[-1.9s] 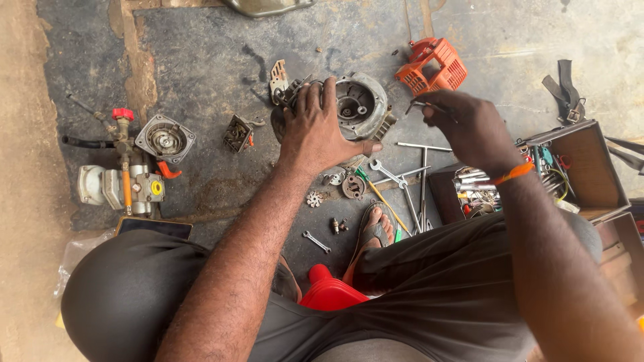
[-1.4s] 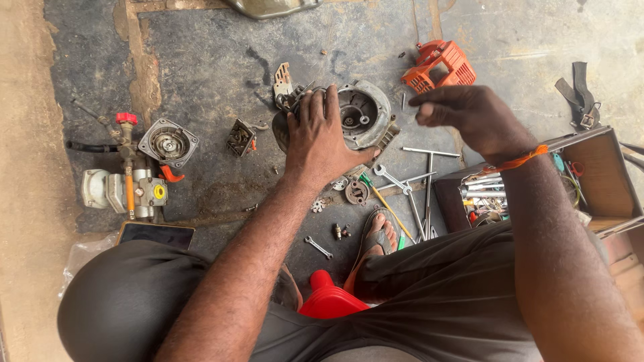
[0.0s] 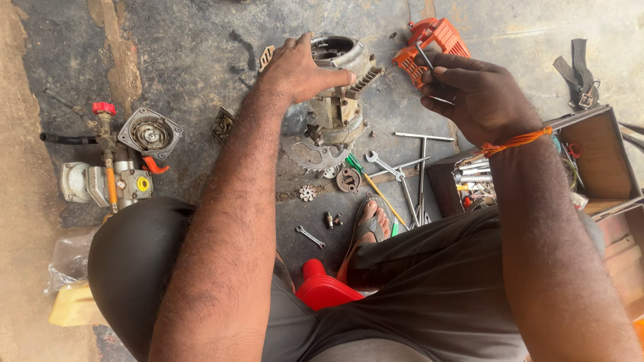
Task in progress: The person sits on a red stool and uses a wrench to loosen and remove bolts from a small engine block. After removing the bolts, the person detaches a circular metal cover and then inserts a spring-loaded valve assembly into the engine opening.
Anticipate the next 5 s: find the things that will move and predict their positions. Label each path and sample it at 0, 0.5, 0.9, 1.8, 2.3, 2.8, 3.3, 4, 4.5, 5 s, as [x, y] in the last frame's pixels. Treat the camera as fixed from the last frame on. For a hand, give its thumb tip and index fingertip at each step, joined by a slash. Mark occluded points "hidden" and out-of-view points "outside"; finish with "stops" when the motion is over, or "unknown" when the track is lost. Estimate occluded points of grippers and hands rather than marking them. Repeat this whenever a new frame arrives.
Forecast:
small metal engine block: [332, 85] [337, 112] [340, 138] [324, 109] [324, 111] [326, 112] [324, 108] [325, 127] stops
L-shaped hex key: [425, 56] [442, 33] [420, 62] [386, 110] [388, 109] [383, 120] [383, 122] [385, 112] [388, 97] [361, 156]
left hand: [349, 83]/[302, 34] [354, 116]/[305, 44] [345, 143]/[321, 58] [371, 143]/[327, 67] [370, 144]/[329, 70] [369, 146]/[327, 69] [371, 147]/[327, 70] [371, 140]/[327, 64] [372, 139]/[329, 62] [369, 108]/[331, 62]
right hand: [442, 68]/[426, 57] [450, 43]/[433, 46] [451, 70]/[437, 64] [395, 110]/[394, 106] [397, 111]/[396, 105] [396, 116]/[408, 108] [390, 120]/[418, 116] [402, 107]/[398, 101] [414, 93]/[402, 82] [369, 207]/[367, 191]

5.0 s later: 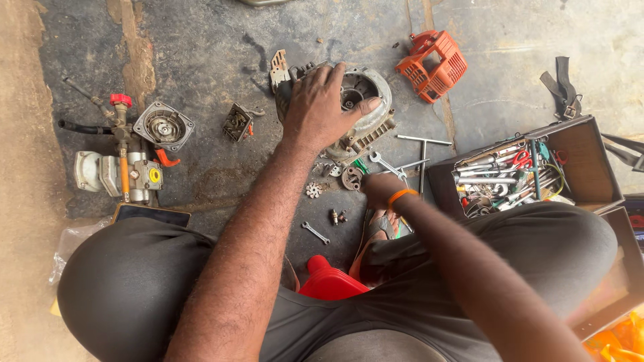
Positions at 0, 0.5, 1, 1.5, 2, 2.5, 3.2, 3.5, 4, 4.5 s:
small metal engine block: [350, 109] [347, 111] [352, 107] [347, 101] [346, 99] [336, 96] stops
L-shaped hex key: [366, 151] [345, 193] [329, 224] stops
left hand: [374, 107]/[338, 64] [368, 96]/[329, 60] [358, 81]/[321, 45] [315, 88]/[271, 76] [314, 87]/[279, 90] [286, 81]/[249, 99] [350, 82]/[288, 44] [385, 86]/[325, 48] [414, 145]/[367, 105] [399, 153]/[353, 111]
right hand: [367, 205]/[365, 190] [342, 217]/[339, 217] [349, 183]/[349, 179] [401, 101]/[390, 111] [388, 96]/[383, 105] [400, 87]/[384, 103] [336, 189]/[362, 170] [349, 186]/[360, 173] [363, 174]/[353, 175] [363, 194]/[340, 203]

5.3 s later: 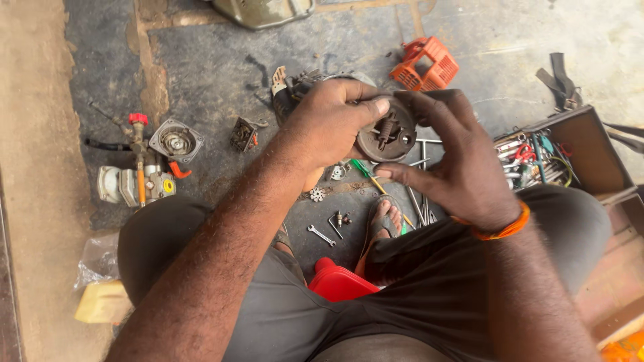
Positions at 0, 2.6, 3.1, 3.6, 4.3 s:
round metal clutch with spring: [387, 130] hidden hidden hidden [308, 26]
left hand: [383, 101]/[388, 98] [183, 178]/[185, 167] outside [332, 6]/[337, 8] outside

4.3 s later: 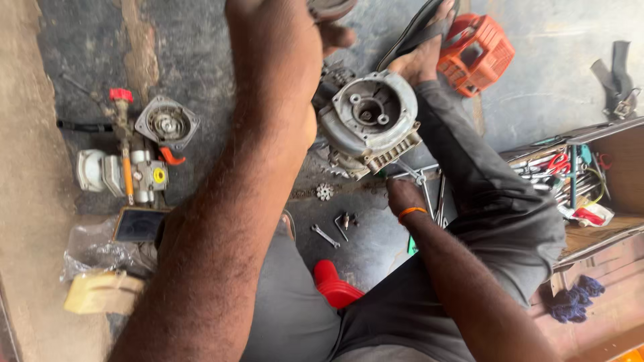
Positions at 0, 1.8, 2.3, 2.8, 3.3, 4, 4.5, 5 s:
round metal clutch with spring: [332, 6] hidden hidden [323, 42] [402, 218] [415, 248] [414, 231] [422, 220]
short metal shoulder bolt: [354, 221] hidden hidden [396, 203] [444, 229] [456, 219] [478, 214] [461, 220]
right hand: [389, 186]/[385, 184] [346, 220]/[349, 210] [356, 221]/[357, 213] [408, 194]/[398, 194] [457, 218]/[443, 220] [469, 212]/[449, 205] [491, 206]/[475, 207] [457, 220]/[475, 217]

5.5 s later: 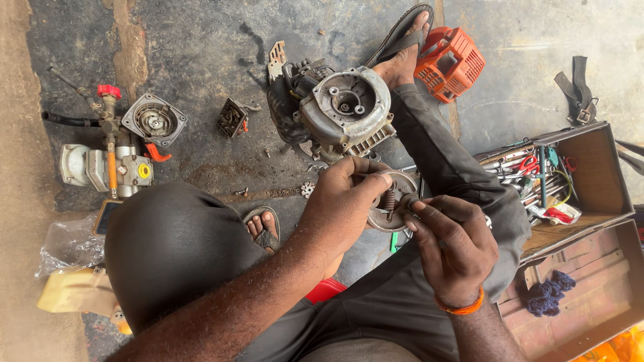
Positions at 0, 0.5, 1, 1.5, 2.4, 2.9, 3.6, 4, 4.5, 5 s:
round metal clutch with spring: [390, 201] [388, 198] [390, 197] [389, 194] [379, 170] [376, 168] [387, 164] [378, 160] [369, 159] [376, 156]
short metal shoulder bolt: [411, 204] [409, 201] [410, 198] [405, 189] [396, 172] [388, 184] [405, 175] [391, 179] [381, 177] [386, 176]
left hand: [385, 178]/[389, 176] [383, 180]/[385, 172] [387, 180]/[387, 172] [390, 187]/[385, 176] [374, 150]/[376, 144] [371, 144]/[378, 143] [372, 159]/[381, 145] [363, 150]/[372, 142] [349, 148]/[360, 135] [359, 144]/[367, 131]
right hand: [408, 216]/[423, 205] [405, 212]/[421, 194] [406, 207]/[418, 188] [398, 196]/[415, 199] [387, 170]/[386, 153] [388, 170]/[389, 145] [368, 179]/[379, 156] [339, 204]/[333, 200] [339, 191]/[345, 179] [353, 169]/[366, 159]

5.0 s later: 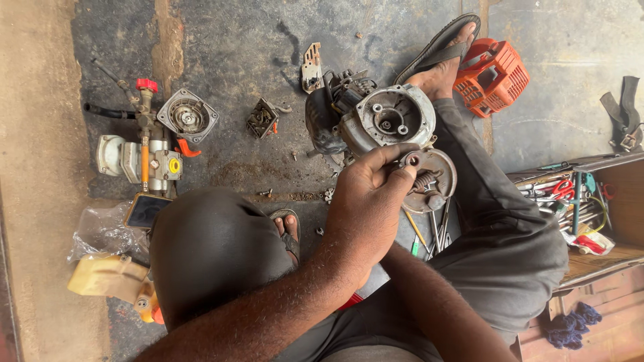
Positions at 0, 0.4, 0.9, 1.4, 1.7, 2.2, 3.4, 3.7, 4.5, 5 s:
round metal clutch with spring: [426, 180] [409, 174] [415, 181] [422, 197] [429, 214] [429, 225] [435, 223] stops
short metal shoulder bolt: [435, 202] [420, 193] [426, 201] [431, 216] [429, 235] [430, 243] [432, 244] [428, 242] [432, 242] [434, 242]
short metal shoulder bolt: hidden hidden hidden hidden [462, 196] hidden [471, 208] [462, 213] [430, 206] [429, 199]
left hand: [410, 168]/[416, 152] [396, 158]/[402, 147] [403, 166]/[409, 152] [413, 187]/[415, 172] [421, 206]/[423, 191] [425, 214]/[430, 202] [430, 211]/[434, 201] [427, 211]/[428, 202] [430, 215]/[442, 204] [435, 204]/[437, 197]
right hand: [393, 187]/[408, 178] [351, 201]/[345, 187] [390, 205]/[379, 200] [414, 204]/[407, 192] [468, 198]/[462, 189] [439, 209]/[440, 196] [484, 208]/[479, 192] [464, 229]/[475, 205] [442, 226]/[444, 201] [488, 172]/[486, 164]

